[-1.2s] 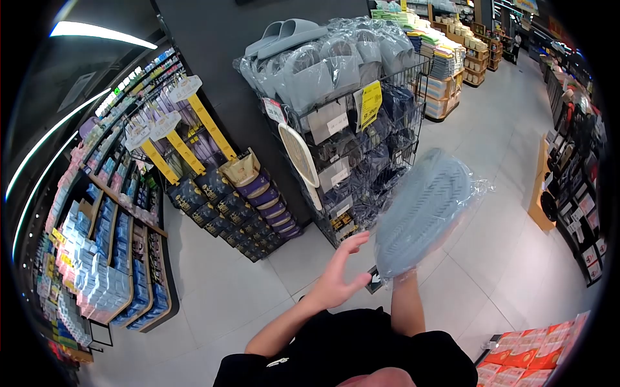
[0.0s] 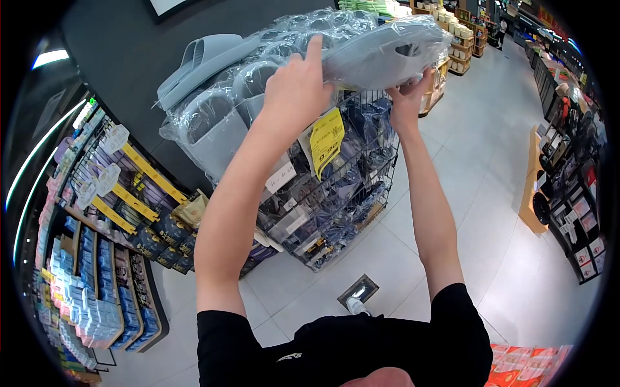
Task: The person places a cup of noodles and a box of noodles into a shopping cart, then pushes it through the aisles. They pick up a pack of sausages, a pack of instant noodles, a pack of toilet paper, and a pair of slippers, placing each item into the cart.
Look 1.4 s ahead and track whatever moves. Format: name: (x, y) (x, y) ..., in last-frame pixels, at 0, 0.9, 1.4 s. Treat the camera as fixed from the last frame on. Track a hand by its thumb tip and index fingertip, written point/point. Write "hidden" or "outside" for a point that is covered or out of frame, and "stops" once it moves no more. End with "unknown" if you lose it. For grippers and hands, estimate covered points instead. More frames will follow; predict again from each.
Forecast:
plastic-wrapped pair of grey slippers: (383, 54) (338, 68) (313, 71)
left hand: (326, 85)/(315, 40) (324, 73)/(332, 27) (312, 99)/(318, 64)
right hand: (383, 83)/(424, 63) (348, 94)/(361, 61) (382, 167)/(383, 153)

